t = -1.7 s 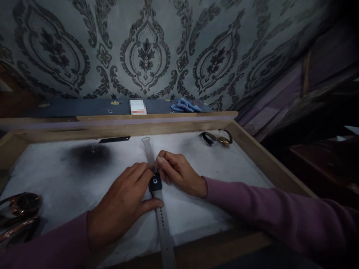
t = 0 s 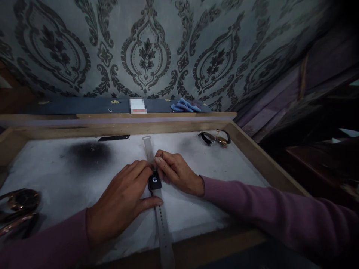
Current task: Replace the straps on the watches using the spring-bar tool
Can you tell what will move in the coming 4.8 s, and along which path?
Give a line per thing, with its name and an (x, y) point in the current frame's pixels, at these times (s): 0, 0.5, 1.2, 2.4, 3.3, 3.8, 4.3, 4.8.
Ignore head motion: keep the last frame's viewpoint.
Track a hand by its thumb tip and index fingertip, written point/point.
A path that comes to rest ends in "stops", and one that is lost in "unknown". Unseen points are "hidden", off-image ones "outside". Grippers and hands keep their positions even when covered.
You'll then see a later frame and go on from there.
left hand: (161, 198)/(158, 182) (162, 197)/(159, 180) (161, 199)/(160, 180) (161, 198)/(156, 176) (159, 198)/(154, 159) stops
right hand: (154, 158)/(158, 170) (152, 158)/(158, 170) (155, 158)/(159, 170) (154, 161)/(158, 171) (152, 159)/(156, 170) (152, 160)/(156, 171) (152, 161)/(155, 171) (150, 165)/(154, 174)

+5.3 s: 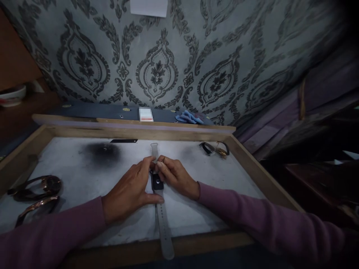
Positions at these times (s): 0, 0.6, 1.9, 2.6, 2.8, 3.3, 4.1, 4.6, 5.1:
black smartwatch with grey strap: (158, 182) (158, 181) (161, 174) (161, 171) (162, 171) (163, 174) (165, 167) (151, 177) (149, 177)
left hand: (162, 198)/(160, 161) (161, 191)/(157, 159) (160, 166)/(156, 173) (160, 164)/(154, 173) (161, 160)/(152, 167) (160, 168)/(149, 179) (156, 167)/(153, 170) (153, 160)/(142, 173) (147, 162)/(142, 164)

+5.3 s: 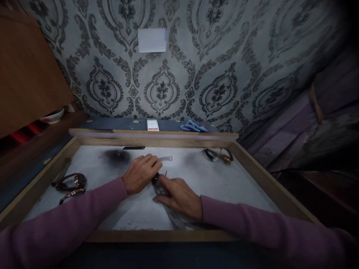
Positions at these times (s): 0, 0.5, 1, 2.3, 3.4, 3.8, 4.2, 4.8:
thin metal spring-bar tool: hidden hidden hidden (158, 160) (160, 169) (161, 165) stops
left hand: (155, 167)/(156, 171) (157, 180)/(155, 177) (161, 189)/(153, 176) (164, 193)/(155, 174) stops
right hand: (155, 199)/(157, 189) (158, 204)/(157, 195) (165, 208)/(155, 200) (158, 160)/(154, 162) (156, 170)/(159, 173) (157, 166)/(161, 170) (159, 163)/(161, 169) (157, 162)/(160, 169)

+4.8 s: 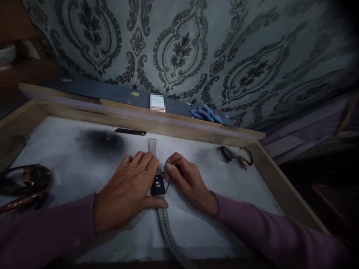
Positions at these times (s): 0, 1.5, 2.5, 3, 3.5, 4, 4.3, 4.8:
thin metal spring-bar tool: (170, 165) (170, 167) (170, 167) (170, 167) (168, 166) (166, 167) (164, 172) (165, 165)
left hand: (166, 202)/(157, 176) (165, 209)/(158, 178) (165, 210)/(157, 177) (165, 210)/(157, 176) (167, 209)/(157, 177) (167, 211)/(158, 176) (167, 211)/(157, 177) (168, 208)/(157, 178)
right hand: (167, 163)/(168, 172) (166, 166)/(167, 174) (166, 167)/(167, 175) (164, 166)/(166, 175) (163, 167)/(165, 175) (160, 168)/(161, 175) (158, 172)/(160, 181) (160, 166)/(164, 175)

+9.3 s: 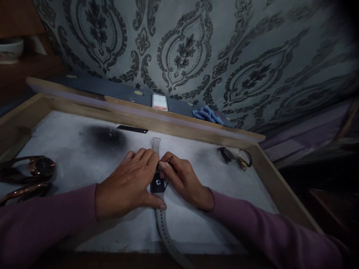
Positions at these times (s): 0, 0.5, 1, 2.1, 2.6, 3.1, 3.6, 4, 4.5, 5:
black smartwatch with grey strap: (158, 183) (159, 183) (159, 183) (158, 184) (158, 184) (158, 183) (159, 182) (167, 175) (169, 182) (174, 185)
left hand: (166, 205)/(158, 172) (165, 206)/(158, 172) (166, 205)/(157, 173) (167, 204)/(157, 174) (166, 204)/(156, 173) (164, 204)/(158, 171) (159, 174)/(162, 158) (167, 166)/(163, 171) (175, 165)/(157, 178) (174, 176)/(159, 182)
right hand: (160, 163)/(162, 171) (160, 162)/(161, 172) (160, 162)/(161, 171) (157, 169)/(159, 178) (158, 166)/(161, 175) (169, 154)/(168, 168) (170, 164)/(169, 176) (155, 185)/(166, 177) (160, 197)/(156, 188) (159, 190)/(163, 192)

